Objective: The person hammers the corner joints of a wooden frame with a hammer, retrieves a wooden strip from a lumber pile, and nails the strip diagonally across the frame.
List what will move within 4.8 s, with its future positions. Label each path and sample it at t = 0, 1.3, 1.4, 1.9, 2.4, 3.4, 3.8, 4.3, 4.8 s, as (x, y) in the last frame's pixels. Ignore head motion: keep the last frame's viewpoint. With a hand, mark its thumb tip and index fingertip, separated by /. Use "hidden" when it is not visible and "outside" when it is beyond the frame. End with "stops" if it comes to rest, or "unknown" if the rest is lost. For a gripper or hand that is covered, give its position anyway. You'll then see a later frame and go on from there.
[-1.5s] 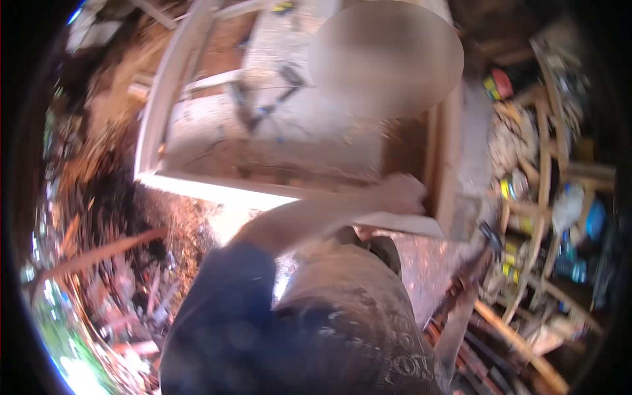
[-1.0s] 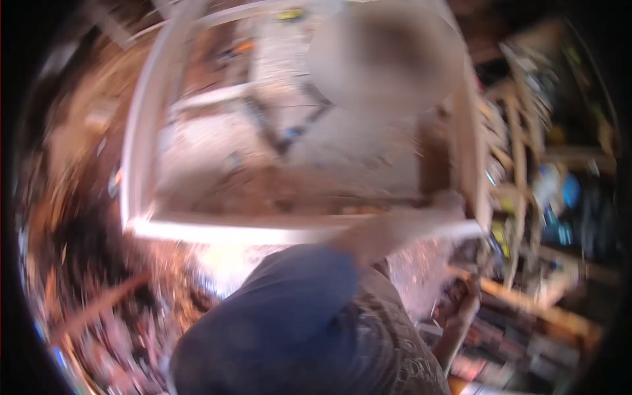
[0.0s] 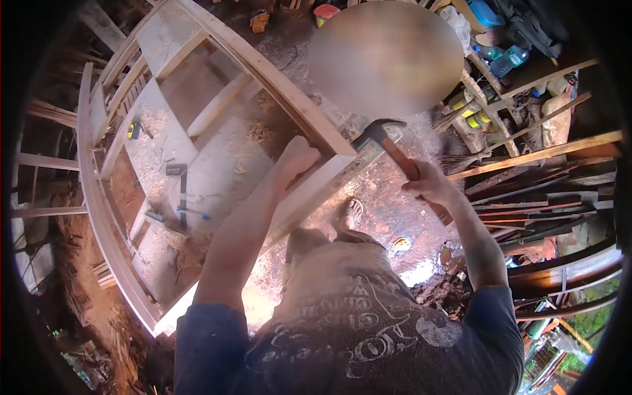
claw hammer with wooden handle: (403, 163) (362, 288) (338, 303) (288, 350) (249, 354) (204, 353) (205, 351) (159, 351) (149, 321)
long mitred wooden frame beam: (99, 217) (99, 217) (99, 217) (99, 217) (99, 217) (120, 254) (113, 251) (122, 203) (115, 201)
left hand: (315, 155)/(314, 153) (170, 284)/(173, 269) (168, 296)/(167, 277) (175, 327)/(165, 305) (173, 325)/(168, 307) (148, 325)/(148, 319) (142, 320)/(143, 312) (93, 220)/(90, 204) (93, 213)/(92, 209)
right hand: (407, 186)/(404, 176) (366, 286)/(366, 287) (343, 302)/(343, 305) (288, 357)/(287, 354) (260, 376)/(258, 377) (204, 351)/(201, 351) (202, 350)/(199, 353) (150, 342)/(157, 346) (142, 320)/(147, 322)

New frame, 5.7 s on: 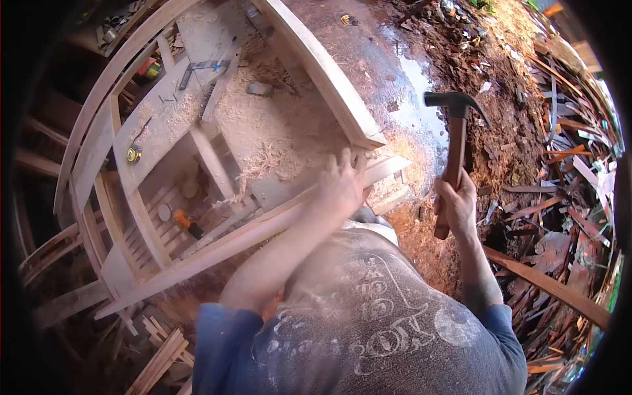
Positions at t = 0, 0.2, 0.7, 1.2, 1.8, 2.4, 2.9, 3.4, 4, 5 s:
claw hammer with wooden handle: (455, 153) (480, 161) (458, 165) (429, 157) (410, 147) (426, 129) (408, 146) (407, 143) (407, 143) (413, 142)
long mitred wooden frame beam: (262, 229) (261, 226) (256, 205) (258, 204) (261, 202) (257, 203) (259, 201) (267, 198) stops
left hand: (367, 186)/(355, 161) (359, 188)/(349, 169) (345, 166)/(372, 139) (341, 159)/(369, 140) (342, 158)/(371, 140) (343, 161)/(371, 143) (344, 160)/(369, 140) (348, 161)/(370, 141) (355, 159)/(373, 139) (350, 156)/(373, 134)
right hand: (440, 181)/(442, 178) (466, 181)/(468, 181) (453, 185)/(455, 187) (431, 179)/(433, 182) (415, 158)/(416, 166) (434, 133)/(433, 150) (414, 159)/(414, 167) (411, 154)/(417, 166) (414, 151)/(415, 163) (418, 153)/(413, 158)

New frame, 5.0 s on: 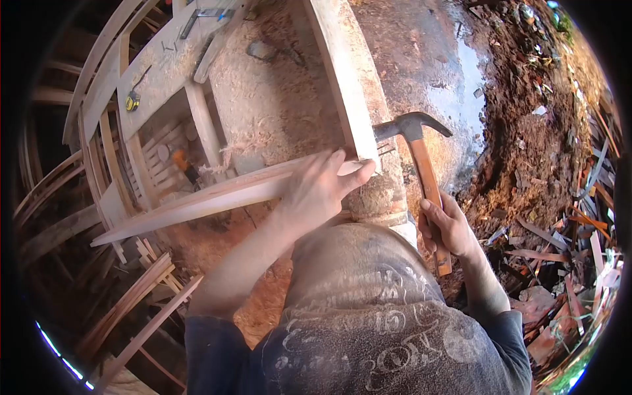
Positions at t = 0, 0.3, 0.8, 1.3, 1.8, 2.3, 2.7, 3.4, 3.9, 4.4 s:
claw hammer with wooden handle: (426, 180) (426, 181) (430, 177) (437, 178) (491, 181) (509, 178) (523, 174) (443, 192) (405, 231) (387, 234)
long mitred wooden frame beam: (237, 194) (243, 191) (234, 193) (244, 189) (249, 193) (252, 194) (247, 197) (242, 206) (219, 201) (219, 201)
left hand: (337, 175)/(373, 160) (340, 176)/(376, 163) (337, 179)/(375, 165) (341, 177)/(379, 166) (346, 175)/(385, 161) (350, 177)/(376, 163) (352, 180)/(377, 165) (342, 180)/(375, 166) (305, 142)/(306, 126) (341, 154)/(331, 148)
right hand: (425, 200)/(419, 197) (428, 199)/(421, 202) (435, 195)/(429, 206) (447, 190)/(438, 201) (499, 197)/(489, 207) (513, 188)/(503, 209) (520, 183)/(509, 200) (453, 202)/(442, 197) (397, 253)/(401, 254) (377, 249)/(375, 252)

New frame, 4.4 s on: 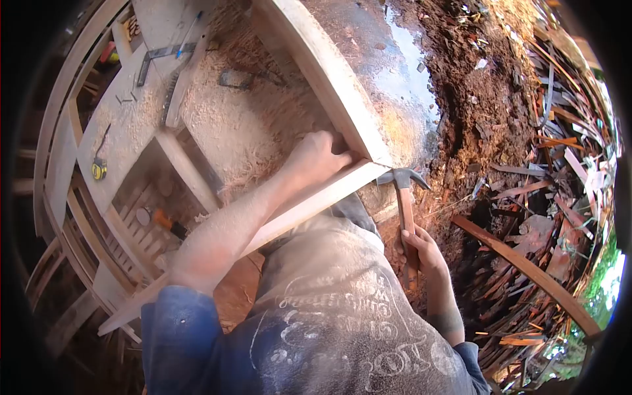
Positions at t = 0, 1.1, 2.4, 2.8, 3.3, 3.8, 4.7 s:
claw hammer with wooden handle: (407, 215) (495, 123) (478, 146) (442, 164) (461, 158) (440, 189) (368, 246)
left hand: (357, 158)/(340, 156) (352, 186)/(335, 173) (351, 185)/(339, 174) (343, 184)/(337, 176) (347, 188)/(337, 177) (354, 188)/(338, 176) (356, 164)/(329, 152)
right hand: (405, 231)/(402, 235) (494, 119)/(488, 127) (478, 147)/(476, 158) (453, 176)/(449, 181) (466, 164)/(460, 178) (441, 200)/(436, 203) (368, 242)/(355, 246)

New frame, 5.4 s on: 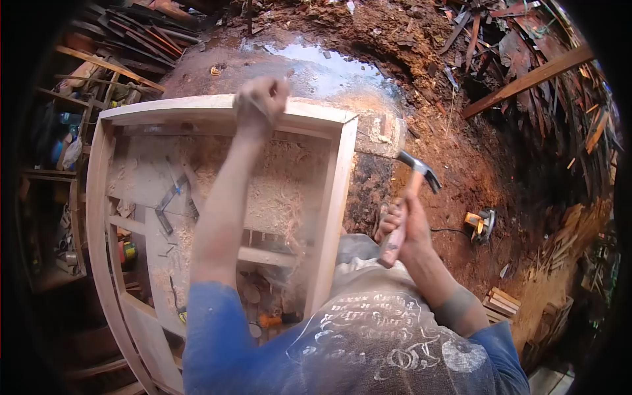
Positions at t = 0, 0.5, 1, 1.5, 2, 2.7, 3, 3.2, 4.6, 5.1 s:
claw hammer with wooden handle: (410, 197) (385, 190) (371, 186) (376, 181) (416, 176) (374, 178) (391, 169) (400, 154) (381, 75) (375, 103)
left hand: (288, 77)/(279, 92) (274, 89)/(266, 96) (271, 93)/(265, 99) (269, 91)/(263, 99) (267, 90)/(262, 97) (264, 89)/(260, 97) (262, 86)/(258, 92) (301, 122)/(281, 114) (339, 161)/(319, 157) (338, 161)/(318, 155)
right hand: (410, 190)/(402, 203) (387, 177)/(377, 193) (387, 175)/(375, 191) (411, 177)/(398, 191) (416, 170)/(409, 184) (367, 172)/(361, 193) (387, 172)/(391, 184) (398, 167)/(402, 168) (383, 75)/(378, 72) (394, 81)/(384, 78)

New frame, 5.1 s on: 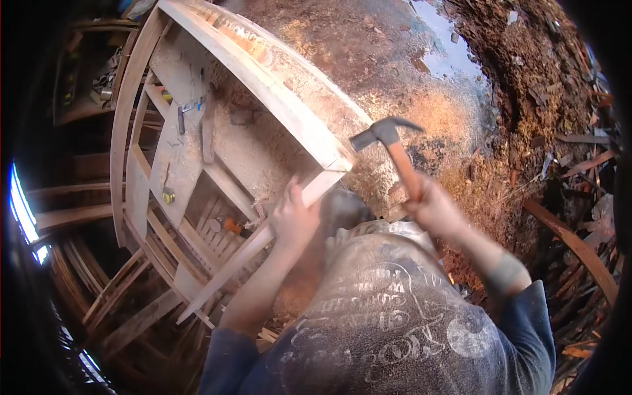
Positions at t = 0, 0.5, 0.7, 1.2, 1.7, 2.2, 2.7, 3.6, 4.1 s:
claw hammer with wooden handle: (403, 168) (411, 176) (419, 195) (367, 246) (346, 247) (313, 255) (337, 272) (357, 264) (356, 302)
left hand: (315, 196)/(298, 181) (316, 200)/(298, 182) (315, 202)/(299, 182) (326, 208)/(329, 165) (242, 112)/(252, 107) (289, 93)/(290, 91) (288, 94)/(286, 92) stops
right hand: (446, 164)/(442, 149) (424, 190)/(425, 173) (413, 219)/(414, 202) (354, 250)/(361, 251) (352, 244)/(339, 247) (322, 251)/(308, 251) (348, 270)/(330, 279) (373, 267)/(355, 268) (375, 291)/(354, 294)

